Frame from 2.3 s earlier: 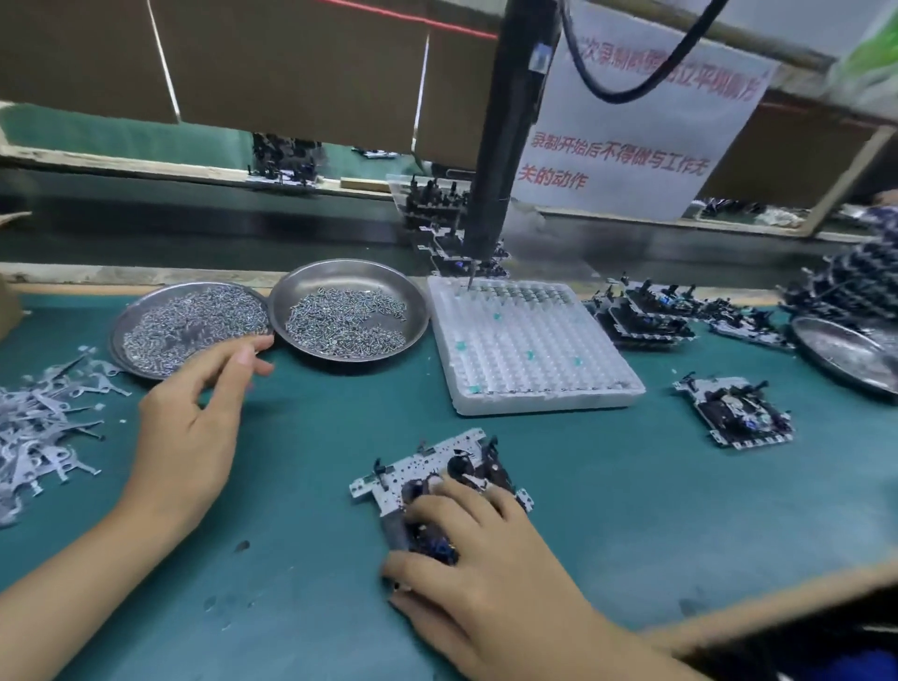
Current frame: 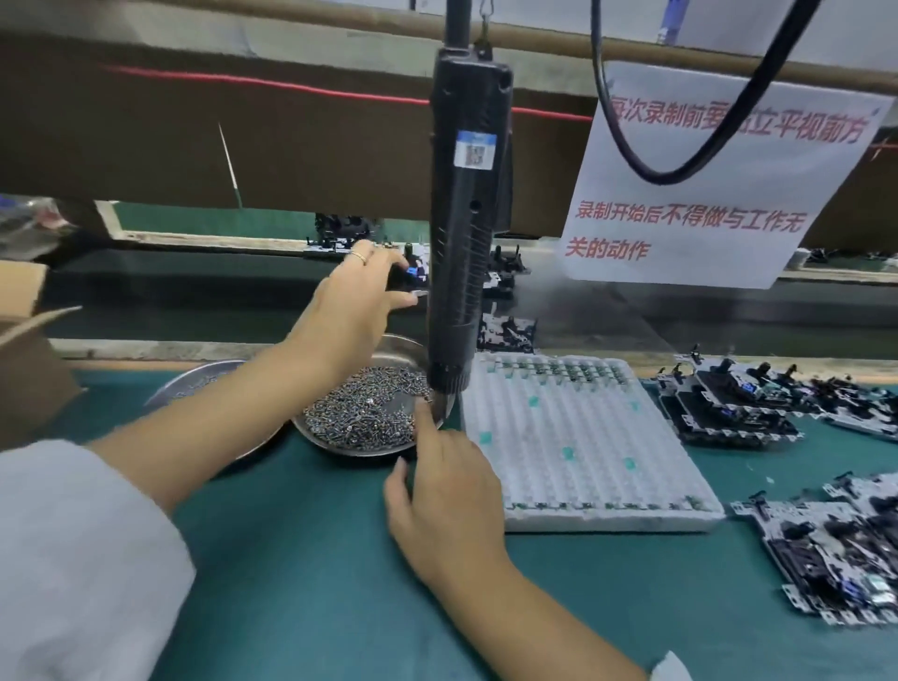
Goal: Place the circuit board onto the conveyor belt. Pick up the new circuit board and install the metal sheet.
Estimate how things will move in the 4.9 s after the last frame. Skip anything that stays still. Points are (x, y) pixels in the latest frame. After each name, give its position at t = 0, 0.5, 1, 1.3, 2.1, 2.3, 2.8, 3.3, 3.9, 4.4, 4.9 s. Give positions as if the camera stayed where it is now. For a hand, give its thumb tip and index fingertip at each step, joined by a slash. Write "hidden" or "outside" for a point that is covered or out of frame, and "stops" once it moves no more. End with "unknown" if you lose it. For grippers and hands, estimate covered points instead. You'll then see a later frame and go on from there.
black and silver circuit board: (410, 270) (287, 520) (284, 533) (285, 532) (291, 527) (269, 537) (289, 532) (285, 530) (297, 524) stops
small gray metal lever sheet: hidden hidden hidden hidden outside (65, 492) (300, 503) (287, 531) (294, 542) (324, 521) (325, 525)
left hand: (387, 292)/(399, 261) (203, 581)/(240, 545) (75, 514)/(52, 488) (32, 510)/(49, 502) (9, 491)/outside (99, 490)/(112, 472) (285, 504)/(291, 492) (291, 528)/(279, 536) (289, 534)/(279, 548) (295, 542)/(289, 523) (222, 430)/(230, 423)
right hand: (394, 475)/(416, 411) (336, 530)/(339, 470) (300, 583)/(304, 541) (304, 581)/(304, 541) (311, 575)/(308, 532) (303, 549)/(301, 496) (343, 495)/(322, 482) (318, 532)/(306, 509) (321, 537)/(326, 534) (349, 486)/(339, 502) (349, 489)/(339, 506)

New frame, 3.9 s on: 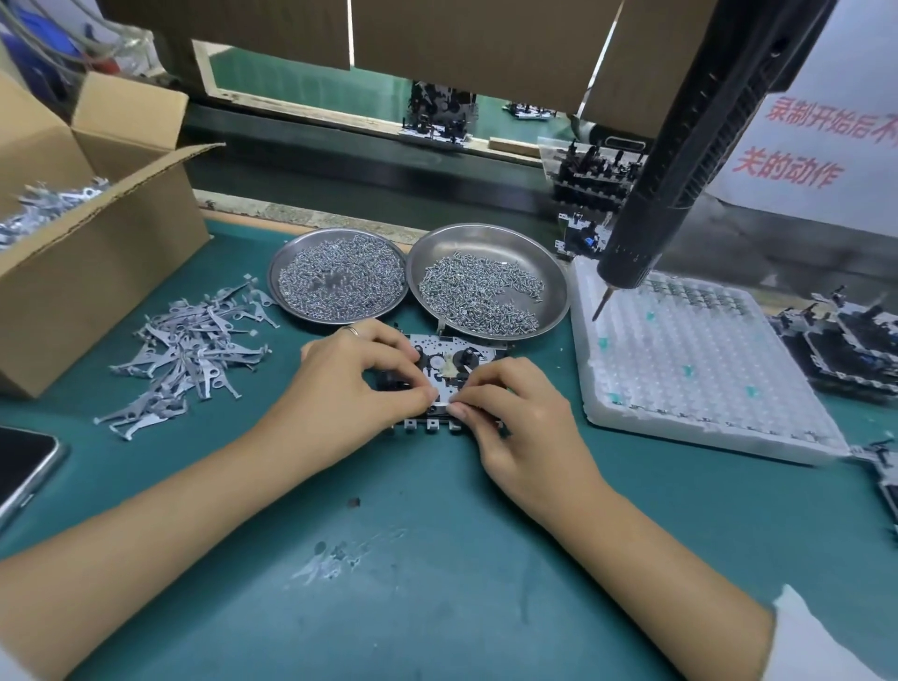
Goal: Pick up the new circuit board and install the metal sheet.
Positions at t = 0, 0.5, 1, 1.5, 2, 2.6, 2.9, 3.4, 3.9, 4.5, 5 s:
small gray metal lever sheet: (446, 396) (472, 383) (472, 385) (470, 383) (478, 386) stops
left hand: (440, 389)/(441, 396) (450, 396)/(446, 378) (360, 293)/(363, 289) (357, 279)/(363, 269) (423, 284)/(421, 251) (364, 266)/(366, 248) (411, 290)/(410, 270) (387, 248)/(377, 303) (425, 292)/(430, 267) (470, 323)/(465, 291) (482, 331)/(486, 289)
right hand: (460, 399)/(463, 399) (493, 359)/(482, 371) (495, 360)/(483, 375) (491, 359)/(477, 356) (430, 277)/(416, 275) (405, 252)/(398, 263) (406, 264)/(397, 282) (485, 321)/(493, 297) (506, 289)/(506, 272) (475, 314)/(465, 306) (484, 321)/(469, 316)

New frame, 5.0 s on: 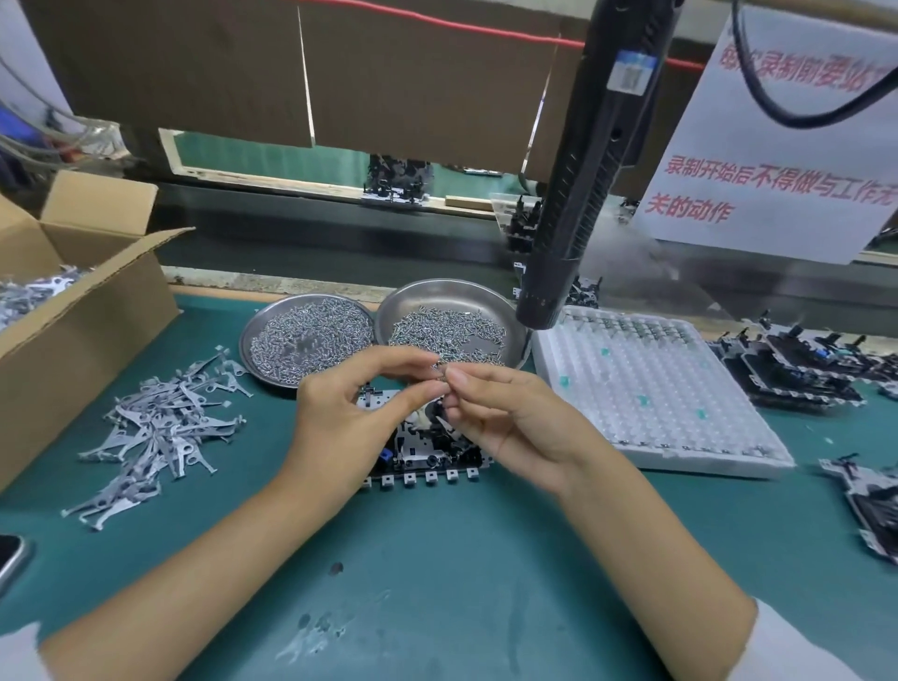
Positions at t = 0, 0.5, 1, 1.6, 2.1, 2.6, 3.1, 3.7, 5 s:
small green and silver component: hidden hidden hidden hidden (684, 330) (486, 368) (451, 382) (455, 389) (419, 428)
left hand: (446, 386)/(446, 348) (450, 397)/(456, 367) (448, 386)/(457, 366) (418, 365)/(416, 343) (425, 372)/(421, 346) (447, 387)/(450, 363) (445, 395)/(446, 373) (451, 402)/(451, 382) (403, 411)/(411, 384)
right hand: (447, 376)/(433, 372) (457, 391)/(455, 388) (499, 397)/(483, 383) (712, 340)/(673, 322) (715, 326)/(664, 302) (498, 384)/(483, 361) (451, 395)/(454, 365) (455, 397)/(454, 370) (430, 445)/(422, 431)

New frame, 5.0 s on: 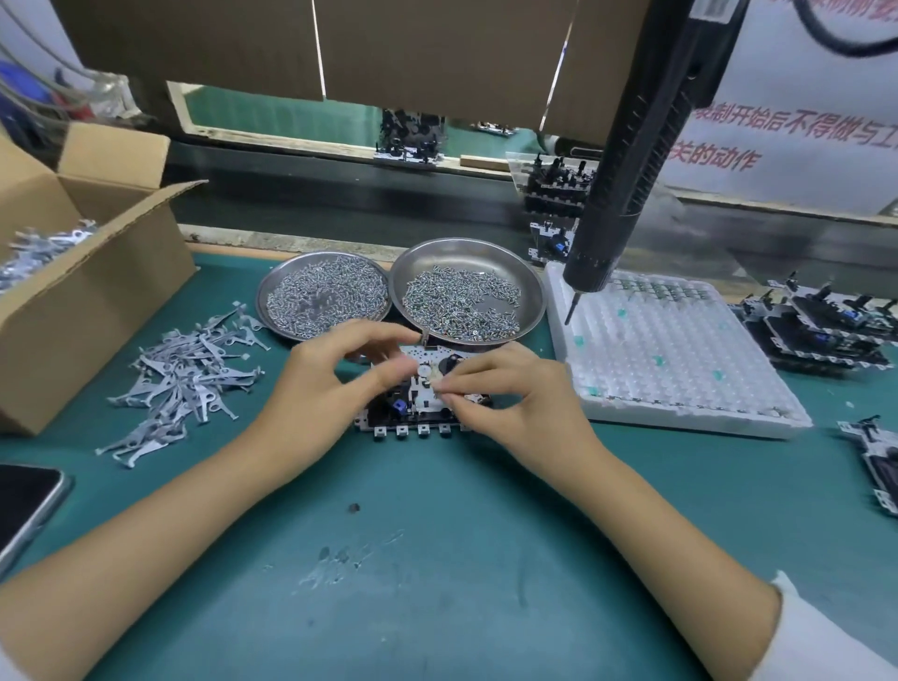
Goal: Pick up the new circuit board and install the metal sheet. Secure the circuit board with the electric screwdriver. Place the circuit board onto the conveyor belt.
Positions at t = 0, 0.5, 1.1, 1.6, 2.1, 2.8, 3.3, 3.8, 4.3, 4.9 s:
black electric screwdriver: (645, 119) (645, 119) (645, 119) (652, 136) (541, 173) (534, 192) (540, 191) (566, 196) (598, 127) (598, 127)
black and silver circuit board: (424, 392) (420, 392) (425, 389) (434, 392) (427, 387) (419, 391) (420, 391) (424, 392) (409, 396) (592, 514)
small green and silver component: (432, 382) (426, 407) (429, 400) (437, 404) hidden hidden hidden hidden hidden hidden
left hand: (417, 363)/(424, 337) (406, 351)/(417, 351) (432, 413)/(442, 373) (437, 419)/(446, 392) (439, 415)/(443, 385) (437, 417)/(434, 396) (434, 419)/(433, 398) (434, 417)/(443, 390) (364, 327)/(382, 311) (340, 321)/(368, 318)
right hand: (443, 398)/(435, 384) (430, 412)/(422, 405) (438, 414)/(425, 398) (590, 185)/(708, 140) (467, 192)/(490, 203) (446, 220)/(473, 229) (446, 226)/(472, 238) (466, 227)/(492, 233) (385, 396)/(387, 354) (562, 601)/(551, 588)

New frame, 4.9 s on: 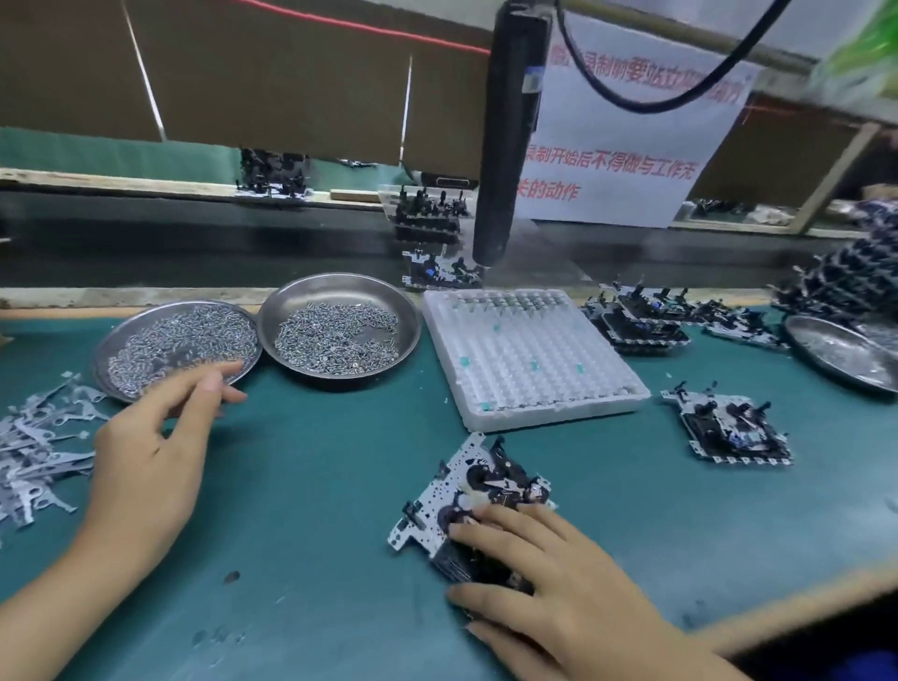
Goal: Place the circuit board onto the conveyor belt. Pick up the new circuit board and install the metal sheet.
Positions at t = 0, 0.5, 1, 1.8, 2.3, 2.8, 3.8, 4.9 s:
black and silver circuit board: (474, 517) (680, 467) (729, 424) (729, 424) (729, 424) (729, 424) hidden hidden
black and silver circuit board: (441, 270) (441, 270) (441, 270) (441, 270) (437, 251) (432, 228) (302, 458) (301, 451)
left hand: (201, 373)/(236, 366) (216, 378)/(247, 364) (228, 376)/(257, 363) (370, 282)/(379, 267) unknown
right hand: (459, 606)/(452, 596) (659, 504)/(645, 507) (642, 417)/(661, 380) (407, 370)/(409, 346) (410, 374)/(402, 325) (420, 364)/(414, 322) (318, 497)/(317, 455) (333, 414)/(309, 401)

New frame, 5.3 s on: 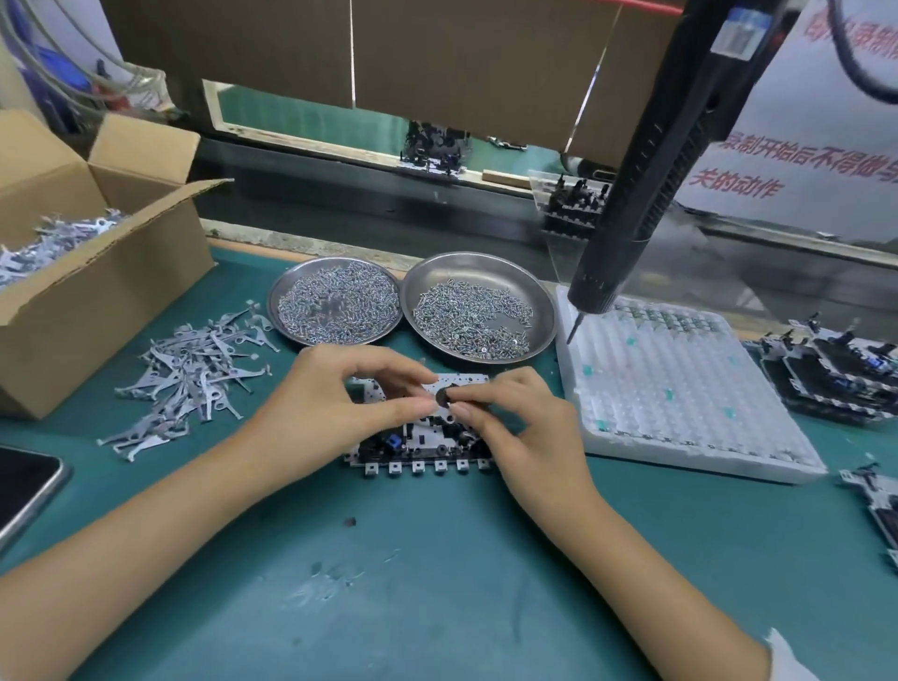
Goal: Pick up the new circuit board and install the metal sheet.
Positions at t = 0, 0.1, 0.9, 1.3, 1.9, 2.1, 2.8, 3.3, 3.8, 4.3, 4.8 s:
small gray metal lever sheet: (441, 409) (436, 412) (424, 432) (426, 432) (443, 424) (451, 426) (459, 422) stops
left hand: (435, 407)/(441, 380) (431, 412)/(433, 382) (426, 433)/(427, 408) (423, 440)/(427, 414) (429, 432)/(432, 401) (360, 319)/(363, 303) (340, 298)/(344, 295) (423, 327)/(411, 292) (432, 332)/(413, 266) (377, 307)/(386, 290) (437, 337)/(438, 309)
right hand: (452, 407)/(443, 387) (446, 413)/(438, 393) (436, 452)/(426, 417) (436, 448)/(425, 419) (459, 410)/(443, 399) (466, 408)/(448, 393) (490, 379)/(473, 363) (422, 325)/(412, 308) (437, 326)/(429, 317) (464, 314)/(452, 318) (450, 317)/(432, 332)

